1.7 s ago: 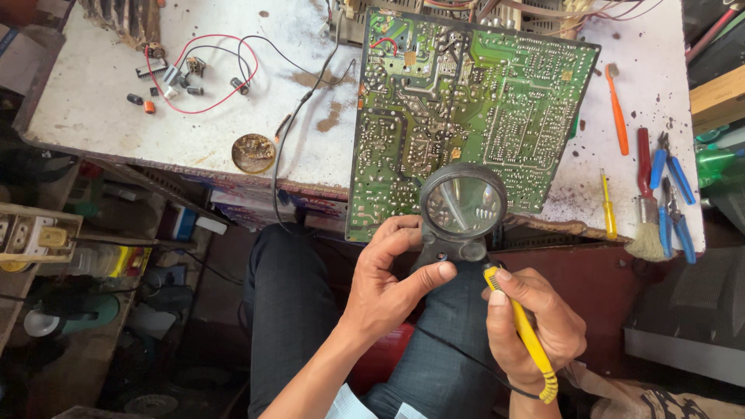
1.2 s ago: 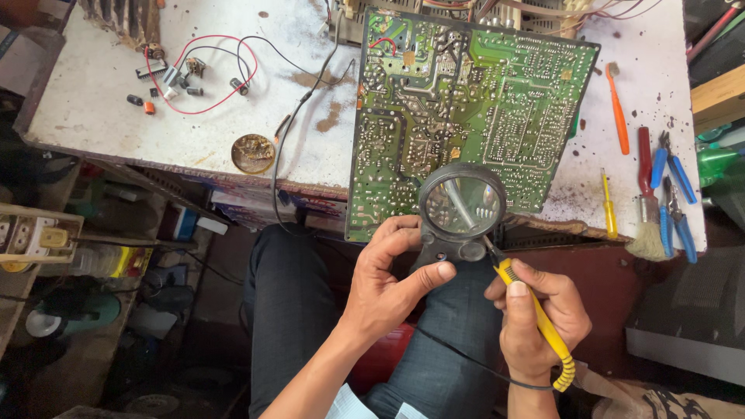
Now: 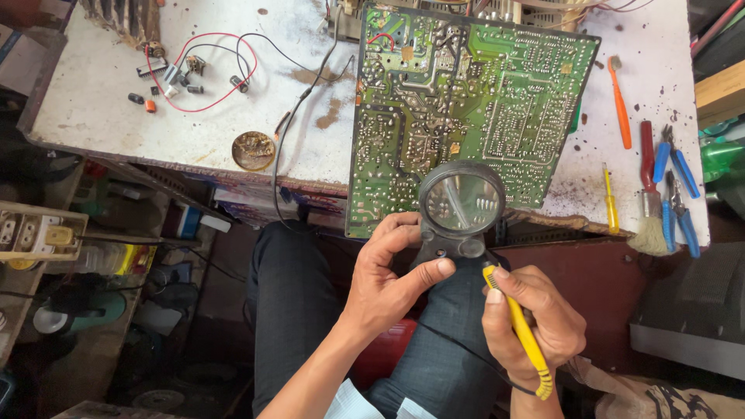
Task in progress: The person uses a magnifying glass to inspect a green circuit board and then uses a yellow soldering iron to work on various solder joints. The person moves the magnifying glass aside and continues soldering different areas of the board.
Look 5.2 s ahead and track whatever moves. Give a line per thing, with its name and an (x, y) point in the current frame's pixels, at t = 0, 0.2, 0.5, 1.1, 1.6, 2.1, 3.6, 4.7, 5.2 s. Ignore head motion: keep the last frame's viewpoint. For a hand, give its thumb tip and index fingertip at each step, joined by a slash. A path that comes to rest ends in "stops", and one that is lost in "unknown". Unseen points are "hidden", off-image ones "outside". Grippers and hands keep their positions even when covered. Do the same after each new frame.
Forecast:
yellow soldering iron: (514, 312) (511, 313) (509, 312) (528, 307) (533, 308) (525, 311) (526, 308) (528, 302) (512, 303)
right hand: (498, 282)/(500, 269) (492, 282)/(497, 268) (493, 283)/(496, 268) (510, 282)/(513, 270) (519, 285)/(523, 271) (508, 285)/(511, 271) (508, 284)/(510, 270) (508, 276)/(510, 261) (495, 272)/(499, 257)

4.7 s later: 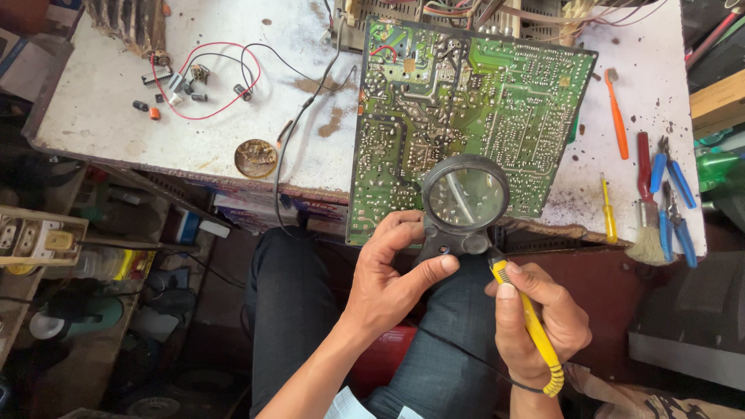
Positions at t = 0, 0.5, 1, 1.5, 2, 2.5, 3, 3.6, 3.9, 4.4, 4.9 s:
yellow soldering iron: (526, 308) (511, 310) (509, 309) (511, 309) (511, 307) (510, 308) (509, 309) (510, 307) (510, 305) (512, 304) (519, 305)

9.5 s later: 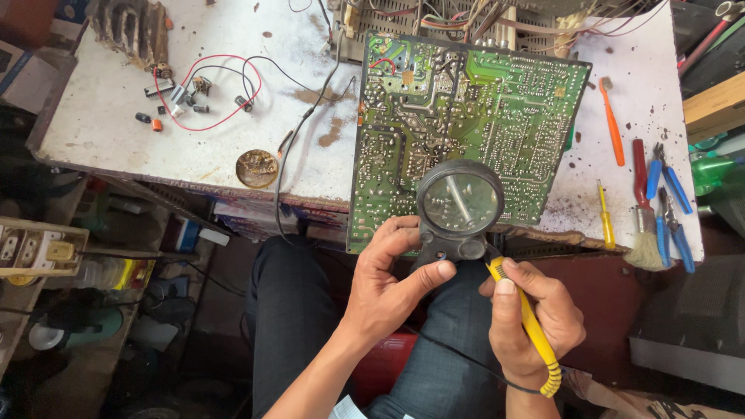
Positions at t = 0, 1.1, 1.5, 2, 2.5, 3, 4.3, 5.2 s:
black magnifying glass: (459, 211) (457, 213) (455, 214) (456, 215) (455, 215) (456, 215) (456, 217) (450, 225)
yellow soldering iron: (523, 305) (525, 310) (532, 304) (535, 276) (530, 270) (532, 271) (534, 278) (547, 300)
right hand: (506, 278)/(508, 264) (506, 285)/(511, 270) (518, 283)/(518, 269) (540, 261)/(523, 249) (539, 254)/(521, 244) (542, 253)/(523, 244) (541, 260)/(523, 250) (549, 285)/(541, 281)

